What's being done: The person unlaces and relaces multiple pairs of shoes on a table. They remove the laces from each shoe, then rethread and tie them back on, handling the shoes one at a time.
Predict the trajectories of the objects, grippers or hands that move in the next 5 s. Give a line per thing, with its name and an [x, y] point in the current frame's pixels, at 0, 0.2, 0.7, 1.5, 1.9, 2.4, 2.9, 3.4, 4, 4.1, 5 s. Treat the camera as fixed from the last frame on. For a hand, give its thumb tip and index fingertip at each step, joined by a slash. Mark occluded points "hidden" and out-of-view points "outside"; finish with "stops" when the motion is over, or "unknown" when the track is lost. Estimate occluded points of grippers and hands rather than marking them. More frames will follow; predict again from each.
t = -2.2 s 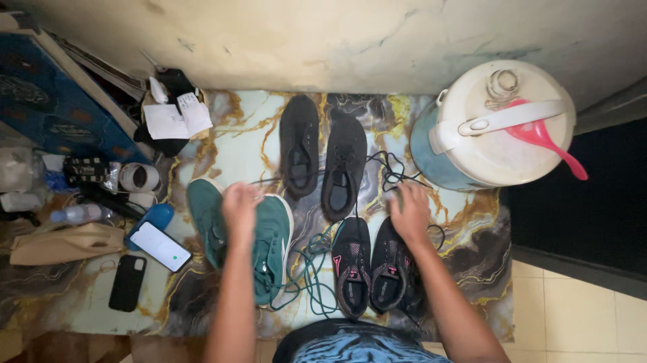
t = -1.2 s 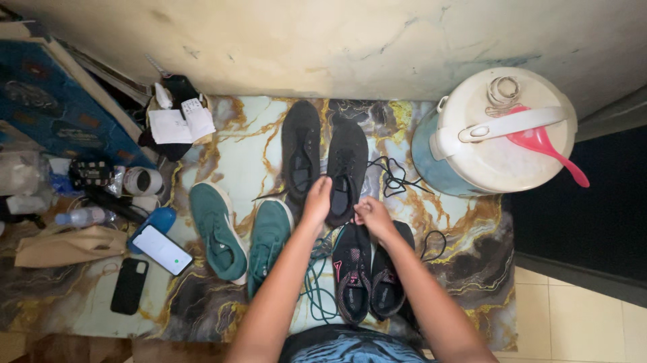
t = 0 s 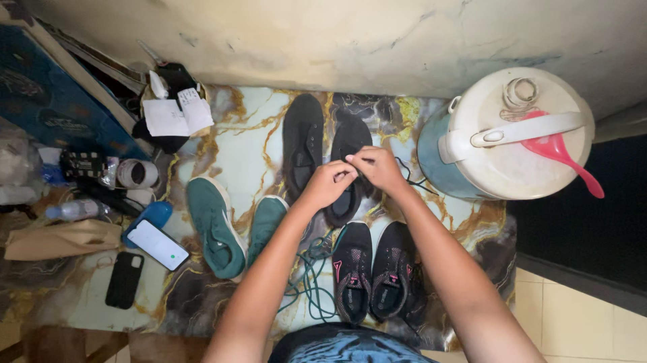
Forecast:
plain black sneaker: [349, 161] [348, 162] [348, 163] [347, 168] [349, 170] [349, 170] [350, 166] [359, 166] [365, 156] stops
black shoelace: [348, 164] [348, 165] [347, 162] [343, 161] [348, 170] [360, 155] stops
black shoelace: [407, 175] [407, 175] [407, 175] [407, 175] [407, 175] [398, 175] [399, 188] [485, 237] [466, 249] [472, 250] [424, 270]
left hand: [354, 177]/[353, 174] [351, 175]/[354, 172] [347, 168]/[346, 164] [319, 160]/[325, 152] [261, 191]/[259, 187] [321, 182]/[316, 169] [343, 191]/[332, 173] [347, 176]/[343, 171] [393, 229]/[379, 199] [394, 235]/[382, 205] [290, 239]/[299, 229]
right hand: [349, 158]/[352, 163] [349, 158]/[353, 164] [351, 171]/[349, 160] [361, 163]/[357, 163] [397, 211]/[396, 203] [387, 176]/[388, 153] [413, 195]/[411, 190] [551, 258]/[558, 254] [486, 237]/[482, 228] [506, 234]/[506, 224] [551, 267]/[549, 255]

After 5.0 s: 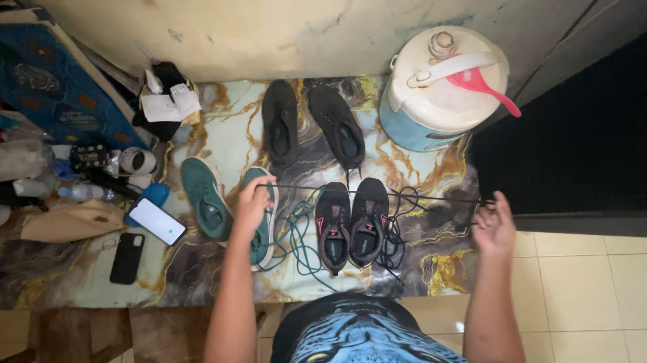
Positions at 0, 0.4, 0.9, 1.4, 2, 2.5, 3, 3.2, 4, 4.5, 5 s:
plain black sneaker: [280, 123] [280, 123] [280, 123] [280, 123] [277, 133] [279, 156] [280, 158] [283, 162] [280, 157] [276, 152] [275, 153]
black shoelace: [379, 194] [356, 181] [287, 184] [297, 161] [309, 161] [296, 163] [297, 163] [301, 166] [304, 168] [291, 160] [286, 157]
left hand: [265, 188]/[273, 179] [219, 196]/[227, 188] [268, 195]/[268, 188] [269, 143]/[266, 138] [281, 138]/[274, 124] [290, 158]/[285, 147] [283, 154]/[290, 148] [288, 160]/[292, 153] [283, 143]/[282, 144] [276, 140]/[273, 140] [277, 150]/[264, 131]
right hand: [502, 201]/[500, 192] [483, 174]/[484, 169] [319, 198]/[321, 185] [308, 152]/[303, 158] [305, 130]/[304, 131] [289, 135]/[291, 134] [290, 141]/[290, 140] [293, 141]/[294, 140] [302, 147]/[299, 147] [277, 141]/[277, 129] [272, 132]/[273, 129]

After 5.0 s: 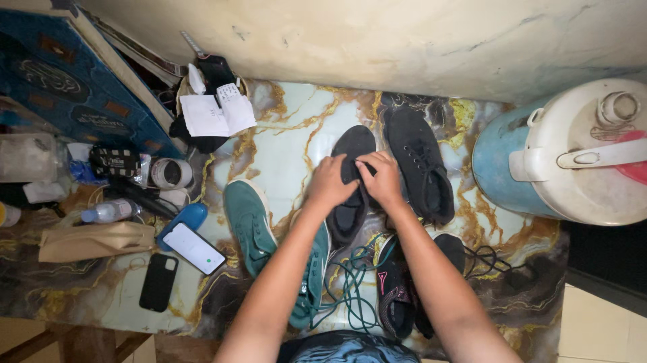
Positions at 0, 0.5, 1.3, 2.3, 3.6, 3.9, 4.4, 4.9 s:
black shoelace: [384, 217] [345, 171] [345, 166] [331, 159] [328, 170] [319, 172] [340, 188] [357, 184]
left hand: [356, 182]/[343, 155] [339, 170]/[340, 160] [341, 165]/[340, 162] [230, 123]/[234, 122] [243, 158]/[246, 158] [107, 166]/[115, 164] [315, 221]/[319, 215] [310, 246]/[301, 231]
right hand: [357, 164]/[358, 160] [351, 174]/[353, 173] [350, 168]/[351, 167] [360, 181]/[375, 168] [372, 197]/[369, 207] [373, 193]/[372, 201] [442, 241]/[430, 232] [426, 253]/[416, 244]

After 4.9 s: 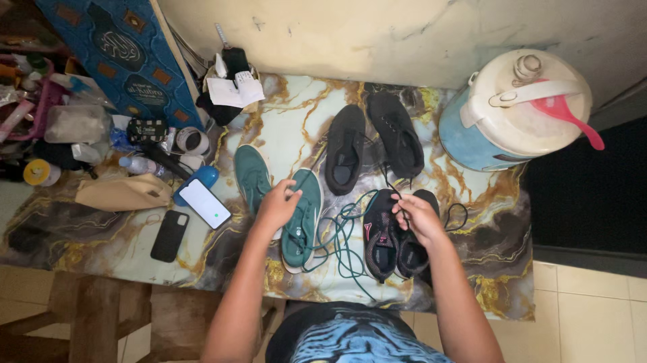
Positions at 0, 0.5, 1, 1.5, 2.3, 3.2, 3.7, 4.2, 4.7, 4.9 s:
plain black sneaker: [345, 149] [345, 149] [342, 149] [339, 156] [336, 161] stops
black shoelace: [339, 139] [343, 133] [343, 130] [334, 142] [335, 157] [347, 229] [347, 253] [331, 275] [328, 275] [329, 268]
left hand: [300, 193]/[293, 183] [328, 144]/[325, 136] [329, 139]/[327, 139] [317, 150]/[316, 155] [314, 176]/[320, 177] [344, 274]/[348, 266] [347, 310]/[345, 295] [328, 327]/[330, 316] [332, 328]/[330, 315] [332, 322]/[330, 306]
right hand: [401, 202]/[393, 198] [361, 171]/[363, 171] [357, 167]/[364, 168] [362, 168]/[367, 168] [359, 188]/[362, 198] [363, 252]/[356, 258] [360, 291]/[357, 299] [344, 312]/[342, 313] [337, 319]/[335, 317] [337, 315]/[334, 311]

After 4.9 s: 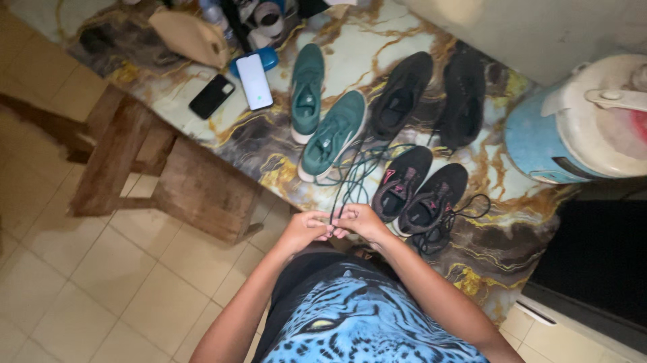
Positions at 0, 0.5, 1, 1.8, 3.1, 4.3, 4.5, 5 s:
plain black sneaker: [401, 96] [401, 96] [401, 96] [401, 96] [398, 90] [409, 65] stops
black shoelace: [354, 173] [377, 123] [391, 64] [384, 94] [393, 80] [387, 58] [378, 55] [379, 48]
left hand: [327, 228]/[330, 216] [364, 128]/[369, 121] [326, 7]/[327, 4] [386, 114]/[384, 109] [386, 82]/[388, 83] [375, 72]/[373, 70] [373, 82]/[370, 82] [377, 84]/[376, 81]
right hand: [337, 222]/[334, 219] [394, 128]/[385, 121] [489, 58]/[484, 59] [404, 134]/[405, 132] [407, 79]/[410, 77] [413, 63]/[410, 59] [372, 77]/[363, 68] [362, 102]/[346, 80]

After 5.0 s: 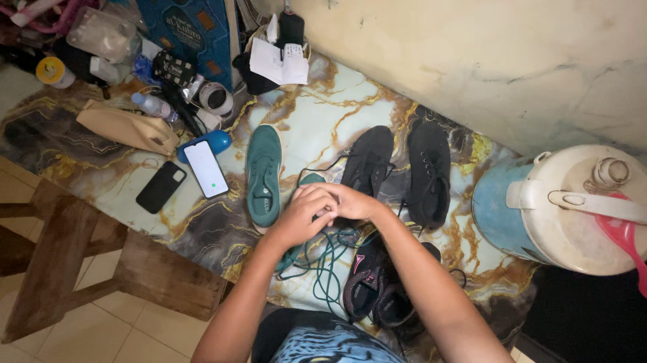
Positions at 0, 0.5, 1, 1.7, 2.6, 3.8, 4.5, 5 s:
plain black sneaker: [366, 167] [366, 167] [366, 167] [366, 167] [366, 167] [366, 167] [377, 177] [376, 178]
black shoelace: [335, 164] [336, 164] [362, 160] [366, 163] [373, 177] [373, 175] [367, 163] [360, 165]
left hand: [333, 216]/[331, 212] [326, 198]/[321, 195] [228, 167]/[230, 165] [231, 174]/[191, 158] [374, 192]/[377, 183] [374, 177]/[375, 175] [376, 170]/[375, 169] [384, 175]/[383, 173]
right hand: [323, 215]/[305, 189] [334, 178]/[329, 179] [484, 159]/[479, 161] [465, 173]/[456, 173] [371, 206]/[372, 205] [383, 196]/[389, 189] [385, 183]/[387, 178] [390, 190]/[388, 180]

